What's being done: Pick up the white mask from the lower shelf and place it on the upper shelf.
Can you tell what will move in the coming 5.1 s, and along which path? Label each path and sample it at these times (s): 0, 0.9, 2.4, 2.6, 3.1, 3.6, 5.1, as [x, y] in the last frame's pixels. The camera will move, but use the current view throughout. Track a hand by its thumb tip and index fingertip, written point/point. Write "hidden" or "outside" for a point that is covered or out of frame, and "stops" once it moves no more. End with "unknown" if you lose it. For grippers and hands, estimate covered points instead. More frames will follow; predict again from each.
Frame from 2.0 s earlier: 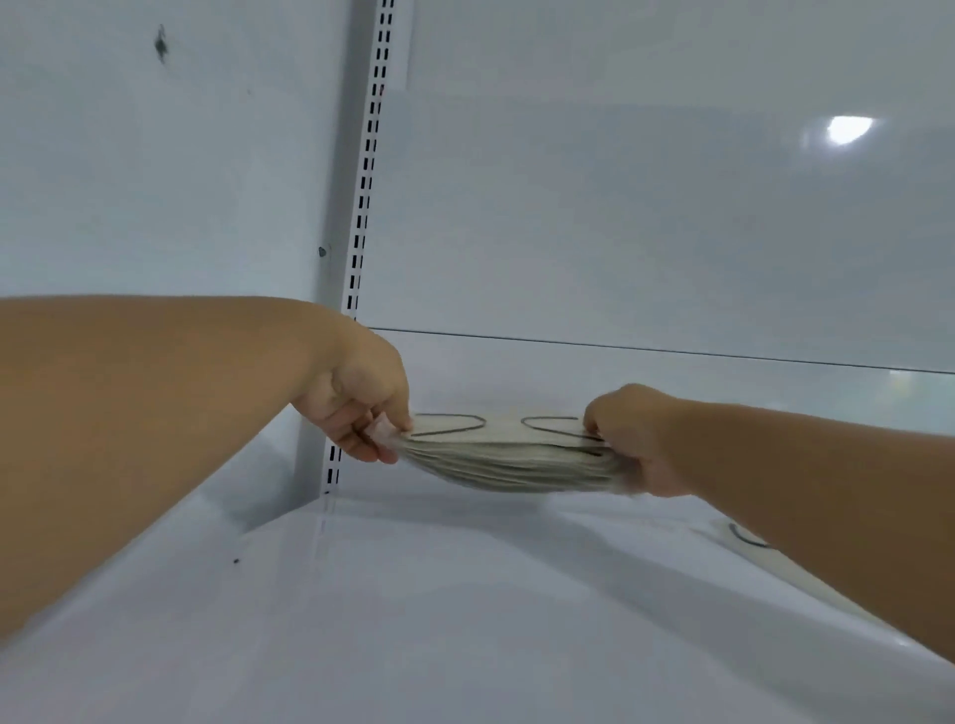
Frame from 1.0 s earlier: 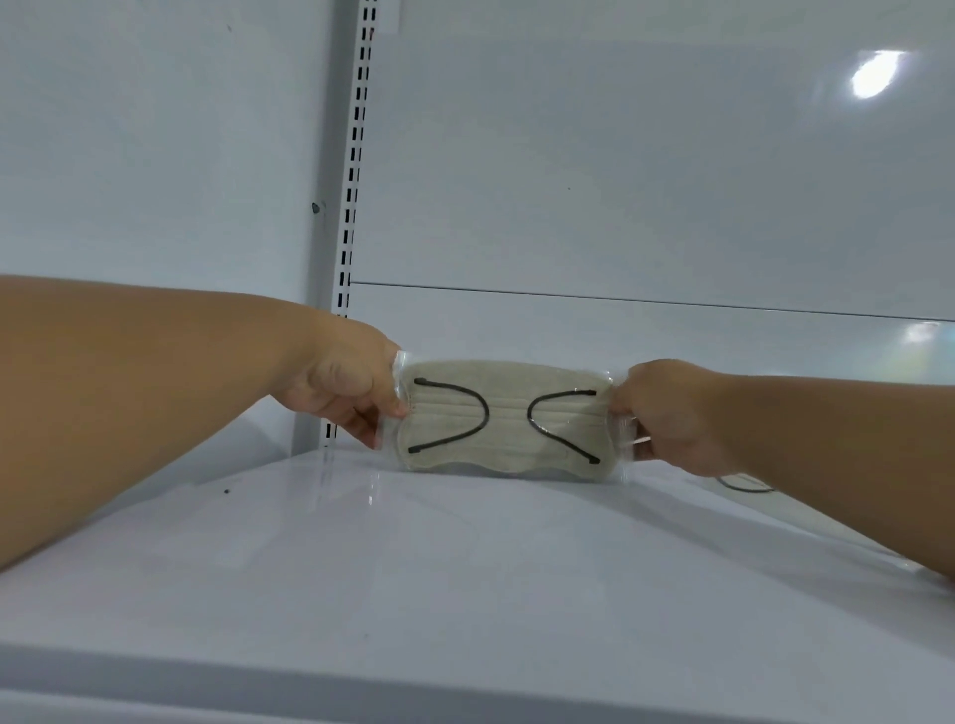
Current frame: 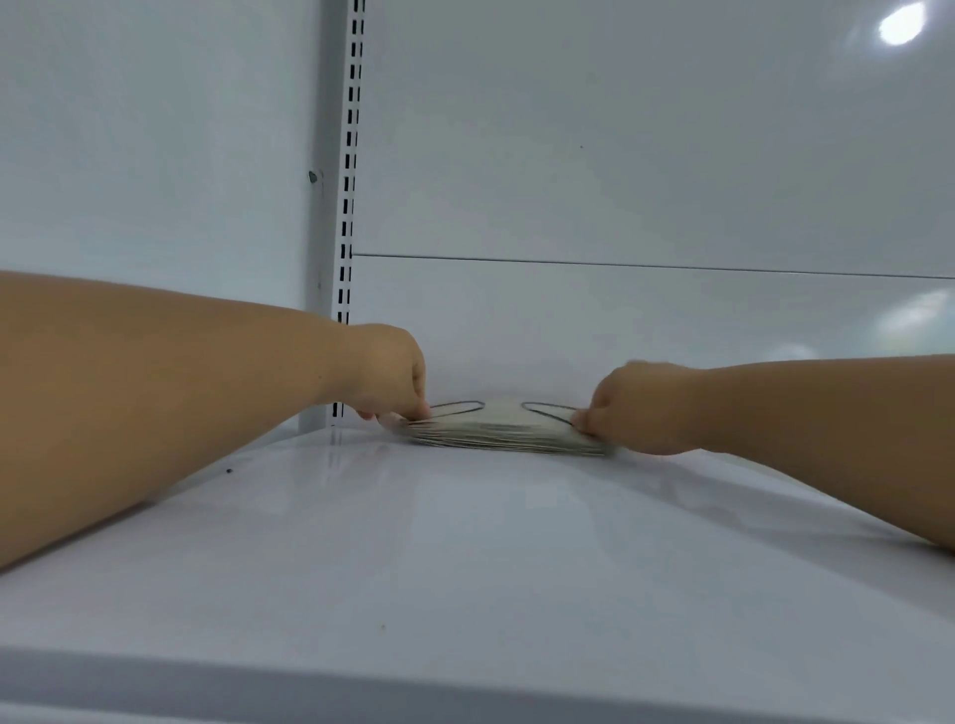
stack of wrapped white masks: hidden hidden outside [935, 447] [902, 448] [907, 439] outside
left hand: [432, 411]/[416, 412] [474, 369]/[491, 376] [892, 394]/[853, 400] [907, 374]/[835, 382] [887, 391]/[828, 374] [902, 414]/[843, 388] outside/[887, 222]
right hand: [577, 411]/[610, 430] [581, 376]/[558, 381] outside outside outside outside outside

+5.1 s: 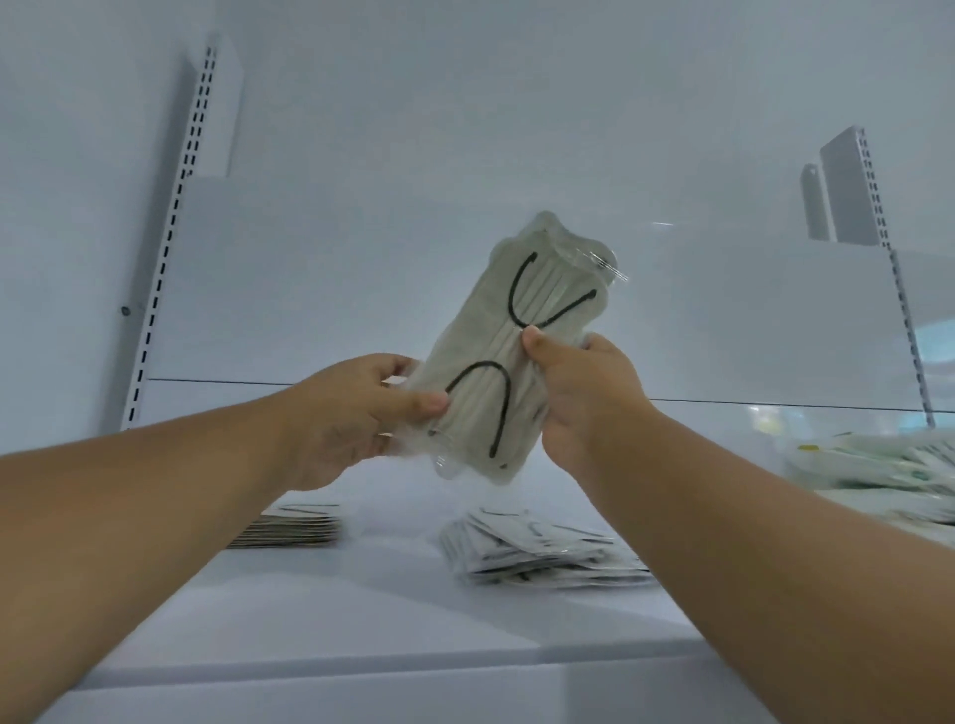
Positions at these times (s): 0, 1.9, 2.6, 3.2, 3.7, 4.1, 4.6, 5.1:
stack of wrapped white masks: [507, 351] [206, 505] [199, 509] [193, 513] [209, 511] [203, 467] [186, 553] [196, 550]
left hand: [457, 410]/[445, 384] [69, 501]/[120, 482] [62, 529]/[99, 498] [71, 509]/[97, 484] [71, 519]/[96, 516] [83, 462]/[120, 417] [51, 527]/[104, 543] [143, 493]/[170, 498]
right hand: [521, 332]/[532, 338] [350, 500]/[332, 495] [339, 510]/[329, 498] [344, 499]/[333, 485] [357, 512]/[334, 508] [341, 460]/[333, 453] [329, 537]/[302, 546] [315, 491]/[283, 507]

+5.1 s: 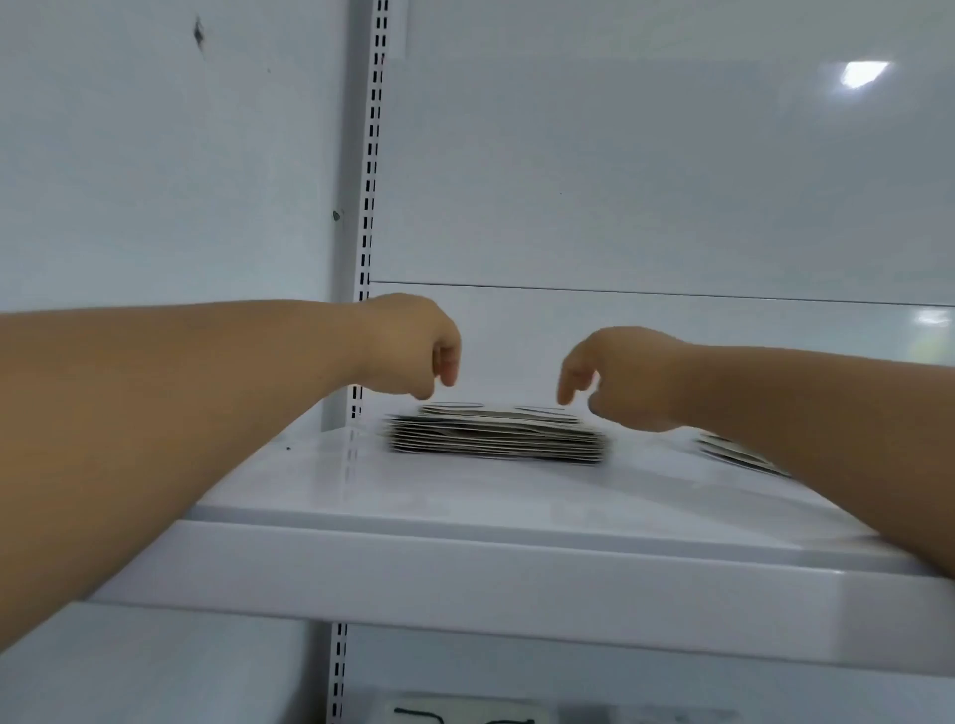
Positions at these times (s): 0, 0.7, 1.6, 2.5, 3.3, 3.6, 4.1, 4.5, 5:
stack of wrapped white masks: [739, 451] [739, 451] [739, 447] [726, 373] [741, 343] [762, 343] [693, 300] [687, 215] [560, 352]
left hand: [426, 383]/[451, 389] [569, 381]/[591, 398] [797, 409]/[786, 408] [814, 368]/[750, 311] [833, 324]/[777, 324] [873, 296]/[807, 244] [806, 316]/[741, 277] [667, 237]/[608, 260] [514, 355]/[476, 276]
right hand: [593, 389]/[555, 405] [691, 360]/[668, 370] [861, 424]/[830, 422] [874, 340]/[857, 372] [879, 327]/[888, 270] [899, 286]/[883, 286] [851, 215]/[848, 215] [783, 169]/[796, 167] [753, 360]/[744, 344]

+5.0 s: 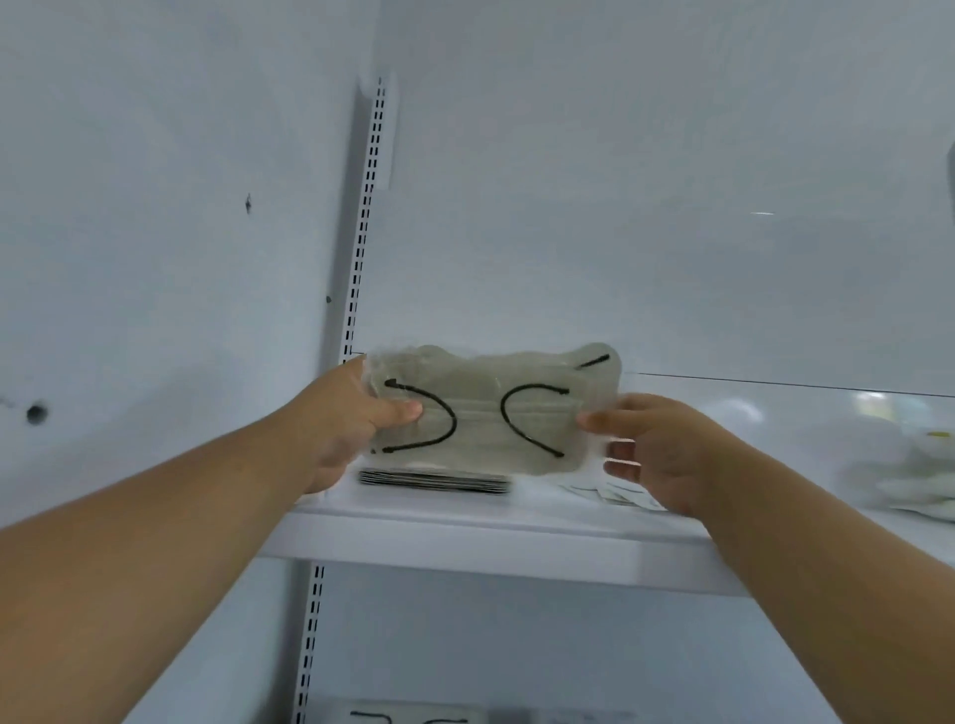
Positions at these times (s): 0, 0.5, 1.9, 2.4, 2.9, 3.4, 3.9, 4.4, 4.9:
stack of wrapped white masks: [486, 413] [487, 445] [511, 403] [521, 404] [549, 428] [486, 442] [487, 450] stops
left hand: [432, 420]/[416, 368] [412, 461]/[432, 412] [449, 381]/[480, 352] [453, 390]/[477, 345] [481, 400]/[499, 371] [429, 447]/[401, 362] [431, 447]/[415, 414] [419, 459]/[413, 425] [408, 440]/[417, 392]
right hand: [575, 426]/[582, 414] [589, 404]/[568, 430] [479, 302]/[491, 285] [537, 326]/[525, 333] [531, 361]/[541, 374] [560, 449]/[571, 431] [548, 428]/[568, 408] [561, 455]/[549, 432] [560, 442]/[542, 422]

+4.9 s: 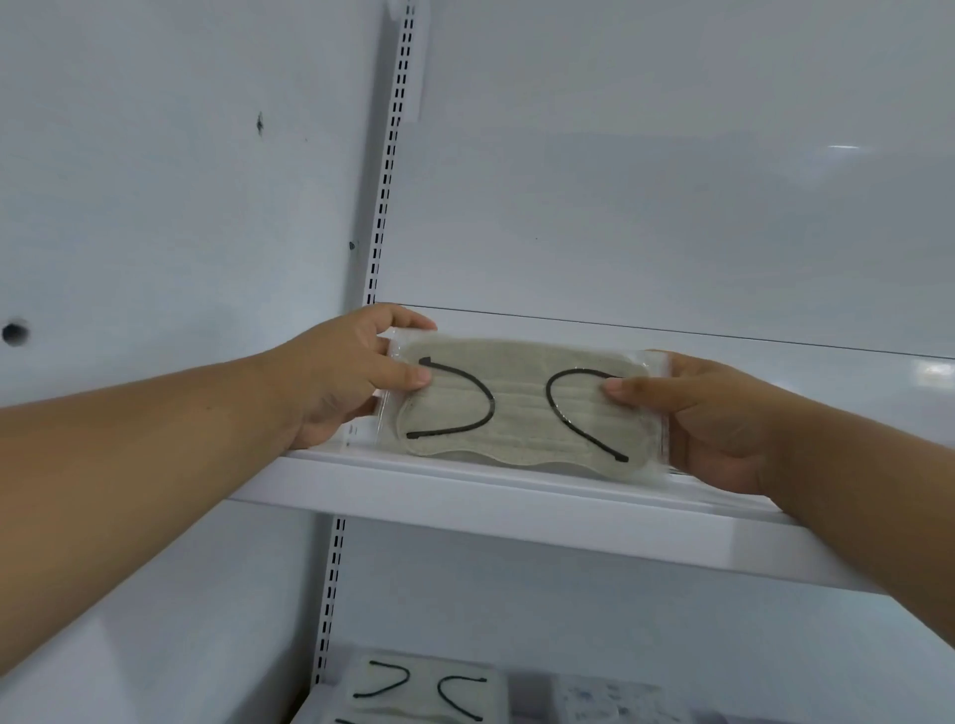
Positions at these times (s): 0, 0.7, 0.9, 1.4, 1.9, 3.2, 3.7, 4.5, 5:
stack of wrapped white masks: [521, 405] [504, 386] [497, 341] [471, 363] [481, 405] stops
stack of wrapped white masks: [697, 479] [697, 479] [697, 479] [697, 479] [697, 479] [697, 479] [697, 479] [639, 473] [644, 394]
left hand: [431, 387]/[442, 335] [405, 378]/[425, 365] [398, 341]/[403, 341] [396, 344]/[414, 351] [424, 381]/[429, 392] [469, 358]/[477, 359] [640, 409]/[625, 425] [679, 430]/[662, 375] [681, 357]/[619, 285]
right hand: [606, 395]/[583, 375] [597, 377]/[586, 388] [577, 322]/[588, 341] [538, 347]/[536, 355] [548, 398]/[544, 410] [540, 355]/[528, 367] [699, 421]/[734, 429] [707, 432]/[689, 431] [707, 362]/[715, 331]

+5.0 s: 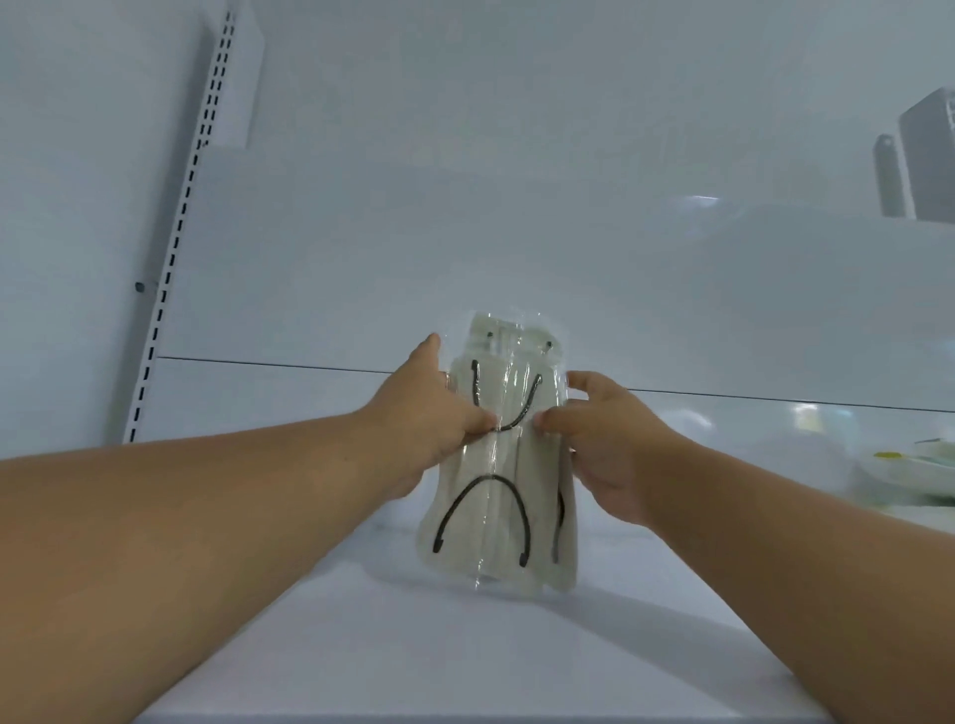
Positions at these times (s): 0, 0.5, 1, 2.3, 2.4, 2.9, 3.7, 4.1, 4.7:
stack of wrapped white masks: [501, 455] [507, 426] [545, 491] [380, 414] [322, 427] [254, 513] [229, 520] [221, 529] [209, 522]
left hand: [498, 419]/[435, 332] [452, 347]/[412, 302] [465, 492]/[461, 472] [250, 402]/[280, 374] [167, 404]/[219, 403] [66, 477]/[120, 502] [154, 547]/[173, 511] [158, 537]/[165, 528] [169, 517]/[204, 478]
right hand: [528, 423]/[546, 384] [560, 444]/[538, 438] [602, 488]/[625, 483] [490, 424]/[496, 405] [430, 429]/[420, 415] [346, 503]/[312, 521] [189, 541]/[236, 525] [222, 526]/[256, 541] [252, 486]/[265, 473]

